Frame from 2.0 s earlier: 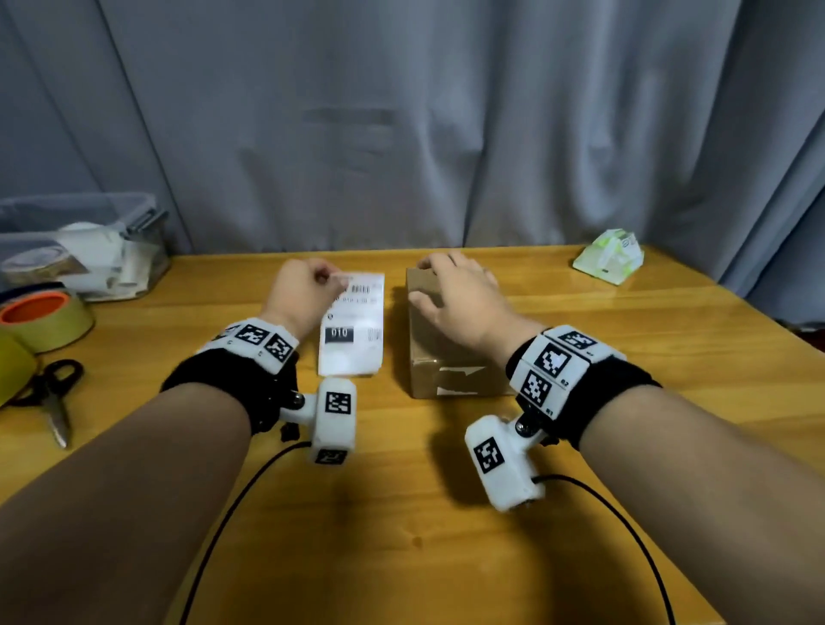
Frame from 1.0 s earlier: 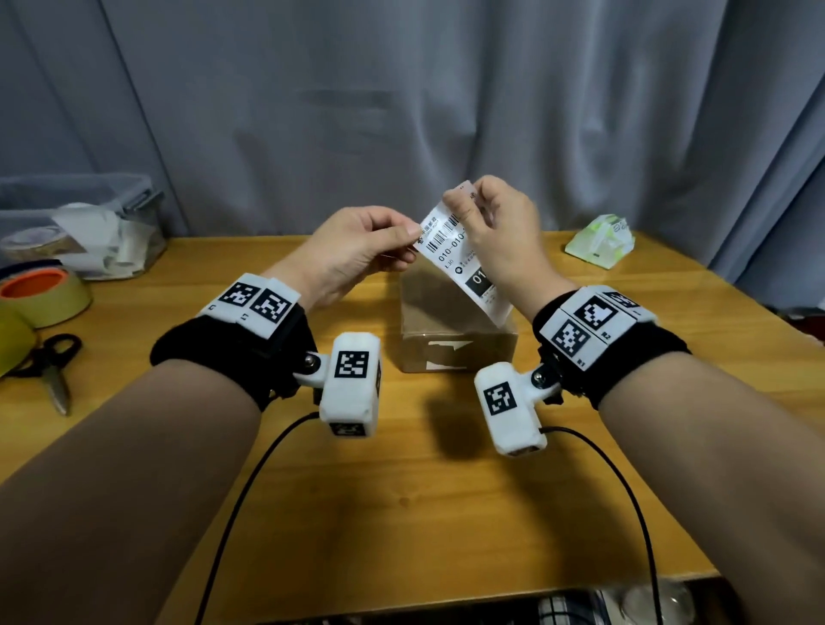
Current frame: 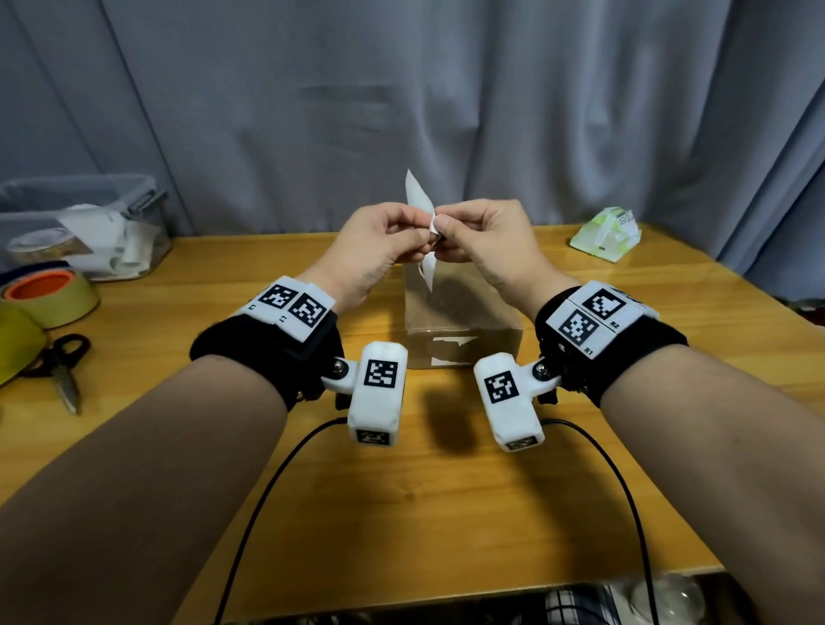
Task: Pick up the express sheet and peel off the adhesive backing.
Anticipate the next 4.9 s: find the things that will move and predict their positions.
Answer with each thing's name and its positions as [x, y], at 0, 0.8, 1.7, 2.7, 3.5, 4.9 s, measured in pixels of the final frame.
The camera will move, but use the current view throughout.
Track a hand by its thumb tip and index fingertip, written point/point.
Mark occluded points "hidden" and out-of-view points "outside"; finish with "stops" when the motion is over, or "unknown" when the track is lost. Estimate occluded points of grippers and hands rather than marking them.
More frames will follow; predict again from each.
white backing paper: hidden hidden hidden hidden [416, 237] [392, 241]
left hand: [429, 235]/[439, 226] [432, 225]/[433, 224] [425, 221]/[424, 222] [418, 216]/[417, 221] [418, 235]/[415, 241] [377, 228]/[373, 236]
right hand: [438, 220]/[426, 216] [438, 217]/[426, 210] [431, 218]/[420, 215] [432, 219]/[418, 216] [434, 216]/[425, 217] [441, 216]/[436, 235]

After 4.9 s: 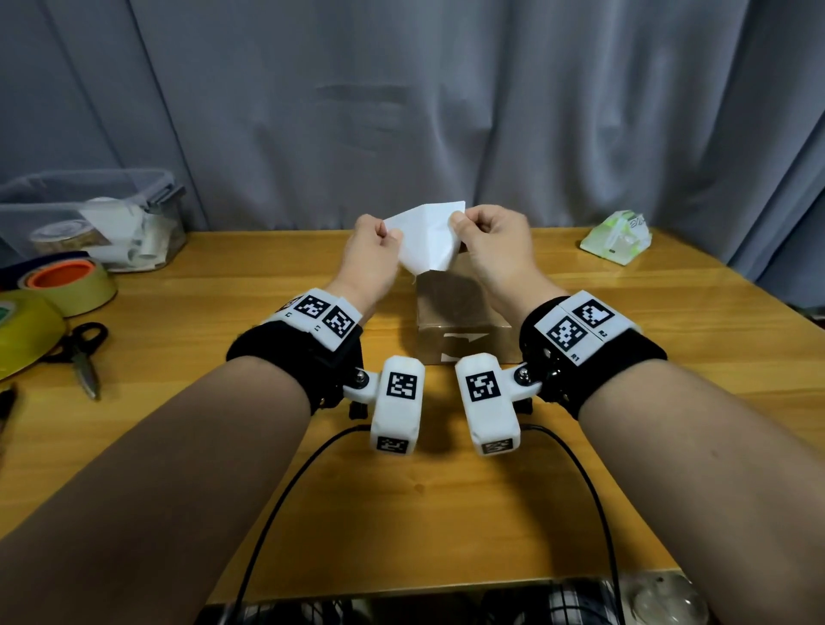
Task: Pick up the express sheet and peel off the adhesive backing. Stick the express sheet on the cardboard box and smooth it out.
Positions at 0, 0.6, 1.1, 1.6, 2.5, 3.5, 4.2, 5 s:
white printed express label: [442, 235] [444, 226] [463, 217] [457, 219] [454, 222] [462, 231] [472, 252] [469, 220]
white backing paper: [406, 237] [392, 234] [410, 226] [397, 221] [371, 230] [360, 245] [366, 307] [383, 335]
left hand: [392, 224]/[388, 232] [368, 229]/[366, 236] [411, 226]/[402, 218] [390, 213]/[374, 237] [345, 235]/[337, 241] [314, 258]/[315, 254] [365, 310]/[355, 304] [475, 250]/[447, 223]
right hand: [455, 214]/[450, 232] [465, 207]/[457, 227] [488, 194]/[480, 215] [483, 200]/[482, 216] [501, 195]/[491, 214] [521, 207]/[514, 222] [495, 213]/[490, 239] [477, 175]/[470, 226]

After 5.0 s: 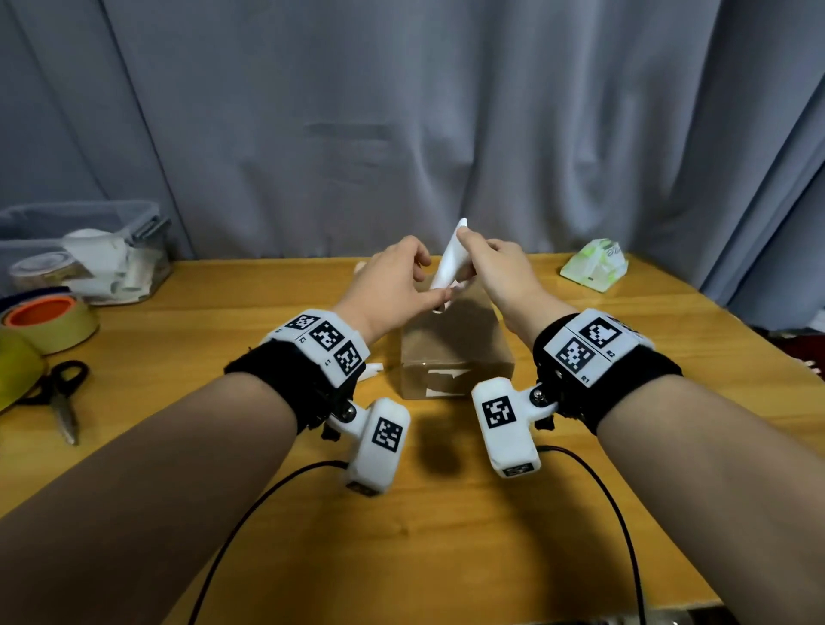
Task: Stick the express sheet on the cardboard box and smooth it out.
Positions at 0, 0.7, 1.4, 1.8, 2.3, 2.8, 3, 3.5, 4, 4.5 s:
white printed express label: [450, 262] [455, 253] [448, 287] [447, 293] [444, 298] [446, 299] [450, 303] [447, 307] [447, 310] [451, 313]
left hand: [457, 290]/[429, 263] [438, 231]/[444, 256] [431, 270]/[427, 271] [431, 281]/[427, 283] [429, 288]/[425, 291] [436, 298]/[420, 291] [436, 307]/[401, 272] [439, 325]/[403, 285] [432, 317]/[409, 288] [440, 340]/[445, 324]
right hand: [457, 222]/[452, 267] [452, 292]/[471, 278] [455, 321]/[442, 321] [447, 329]/[447, 323] [447, 328]/[448, 323] [441, 328]/[443, 323] [452, 300]/[449, 324] [464, 316]/[446, 316] [471, 327]/[451, 321] [459, 329]/[454, 315]

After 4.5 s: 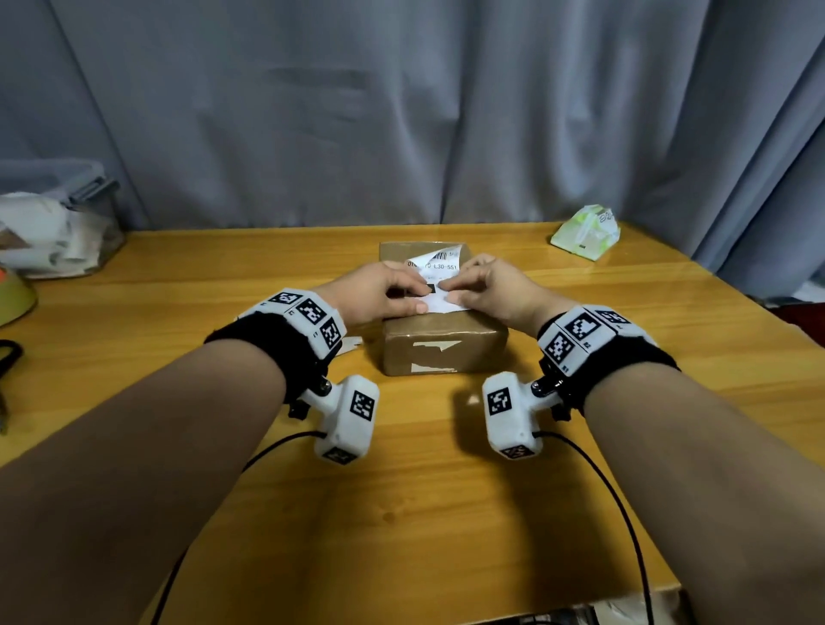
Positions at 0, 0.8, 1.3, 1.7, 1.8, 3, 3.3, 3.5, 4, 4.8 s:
white printed express label: [437, 280] [437, 292] stops
left hand: [425, 308]/[430, 292] [431, 351]/[438, 322] [425, 358]/[416, 307] [422, 361]/[396, 316] [416, 360]/[394, 304] [425, 319]/[439, 298] [430, 310]/[432, 307] [435, 308]/[432, 301] [444, 277]/[439, 286] [439, 276]/[430, 256]
right hand: [446, 297]/[440, 282] [468, 313]/[453, 309] [445, 357]/[423, 335] [414, 333]/[409, 306] [408, 341]/[399, 322] [446, 311]/[436, 308] [450, 306]/[432, 295] [443, 300]/[431, 282] [439, 285]/[442, 258] [443, 280]/[435, 256]

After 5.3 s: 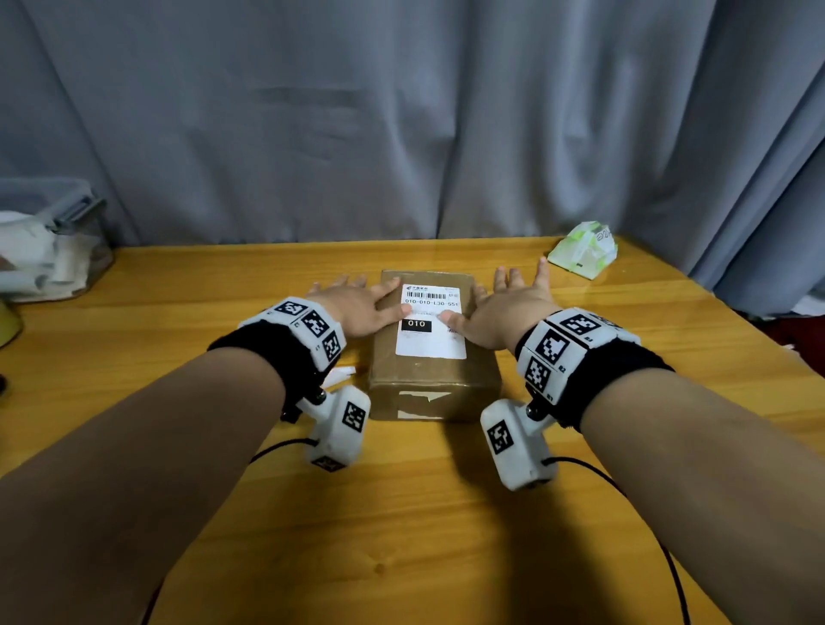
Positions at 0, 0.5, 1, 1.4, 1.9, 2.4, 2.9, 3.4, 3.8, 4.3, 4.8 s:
left hand: [412, 305]/[396, 276] [395, 303]/[384, 282] [384, 301]/[376, 276] [404, 289]/[418, 269] [420, 300]/[412, 281] [421, 305]/[412, 281] [413, 322]/[423, 310] [399, 351]/[414, 321] [421, 354]/[424, 334] [422, 406]/[416, 361] [427, 358]/[407, 343]
right hand: [442, 311]/[475, 278] [411, 309]/[417, 282] [396, 297]/[398, 271] [465, 289]/[470, 267] [427, 302]/[428, 281] [448, 307]/[438, 296] [470, 309]/[453, 315] [444, 347]/[434, 309] [441, 350]/[428, 321] [444, 417]/[434, 344] [454, 369]/[445, 350]

